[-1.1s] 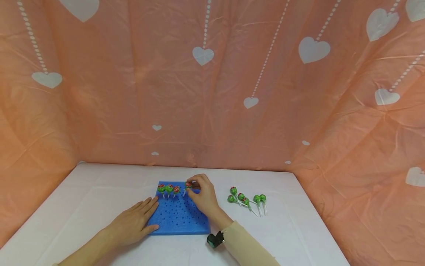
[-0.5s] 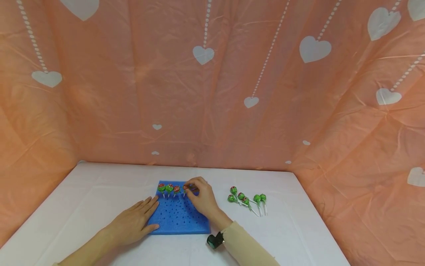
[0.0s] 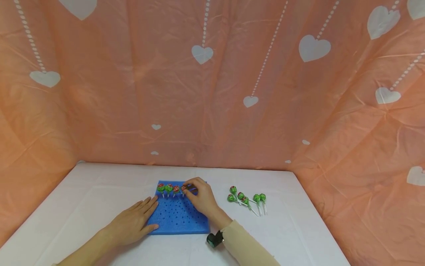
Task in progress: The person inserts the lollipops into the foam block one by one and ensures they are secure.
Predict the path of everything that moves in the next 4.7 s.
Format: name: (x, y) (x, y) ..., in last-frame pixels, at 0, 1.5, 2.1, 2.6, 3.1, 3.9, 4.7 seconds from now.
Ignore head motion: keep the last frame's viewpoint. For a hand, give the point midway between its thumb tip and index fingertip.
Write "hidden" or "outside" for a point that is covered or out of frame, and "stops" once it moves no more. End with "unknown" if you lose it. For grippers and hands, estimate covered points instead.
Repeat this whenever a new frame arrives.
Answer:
green and red wrapped lollipop: (230, 198) (230, 198) (230, 198) (230, 198) (231, 198) (231, 195) (221, 185)
right hand: (180, 188) (206, 184) (224, 189) (227, 197) (226, 199) (226, 196) (219, 184)

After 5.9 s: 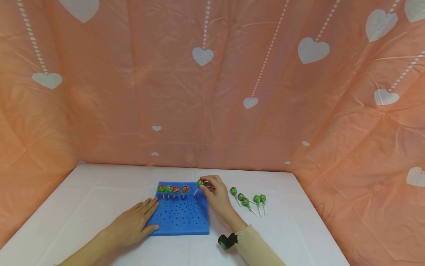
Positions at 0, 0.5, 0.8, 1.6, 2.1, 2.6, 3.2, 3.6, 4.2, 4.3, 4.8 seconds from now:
green and red wrapped lollipop: (201, 183) (196, 184) (195, 184) (192, 188) stops
right hand: (197, 182) (193, 183) (192, 184) (189, 187) (190, 186) (199, 184) (219, 181) (229, 183) (229, 188) stops

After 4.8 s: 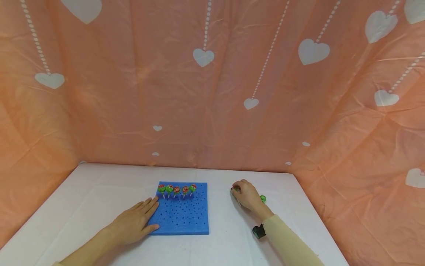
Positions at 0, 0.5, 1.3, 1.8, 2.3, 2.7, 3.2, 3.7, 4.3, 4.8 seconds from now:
green and red wrapped lollipop: (234, 190) (228, 186) (201, 193) (183, 197) (174, 195) (171, 195) (170, 196) stops
right hand: (229, 189) (225, 185) (197, 191) (180, 196) (170, 195) (168, 195) (167, 196) (165, 198) (166, 197) (174, 194)

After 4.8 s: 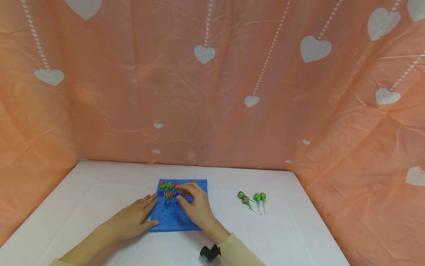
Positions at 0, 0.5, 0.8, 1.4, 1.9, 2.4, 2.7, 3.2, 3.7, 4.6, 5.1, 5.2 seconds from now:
green and red wrapped lollipop: (245, 199) (245, 199) (245, 199) (246, 199) (247, 198) (246, 198) (247, 198) (246, 198) (242, 195) (217, 193) (204, 193) (202, 193)
right hand: (174, 192) (197, 188) (214, 186) (239, 192) (241, 199) (242, 200) (242, 201) (242, 200) (235, 196) (213, 194) (201, 194) (199, 194)

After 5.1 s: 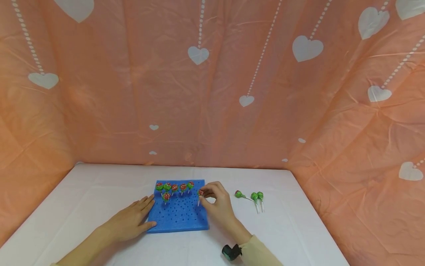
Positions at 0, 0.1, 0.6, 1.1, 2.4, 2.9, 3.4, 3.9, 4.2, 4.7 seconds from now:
green and red wrapped lollipop: (201, 193) (198, 193) (187, 192) (179, 193) (174, 194) stops
right hand: (198, 195) (196, 194) (184, 193) (176, 194) (170, 195) (169, 196) (170, 195) (185, 191) (200, 188) (219, 185)

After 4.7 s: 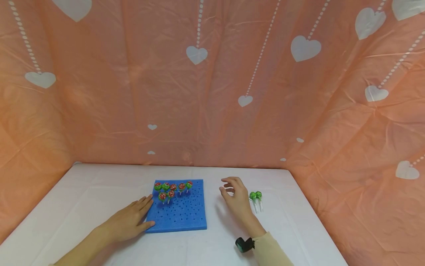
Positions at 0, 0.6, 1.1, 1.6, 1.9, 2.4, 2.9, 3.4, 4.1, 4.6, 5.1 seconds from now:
green and red wrapped lollipop: (237, 193) (237, 193) (238, 193) (237, 192) (237, 192) (233, 188) (228, 185) (215, 185) (197, 190) (186, 191) (180, 193)
right hand: (218, 185) (231, 187) (232, 191) (232, 194) (232, 193) (229, 188) (224, 184) (210, 186) (192, 191) (182, 192) (176, 193)

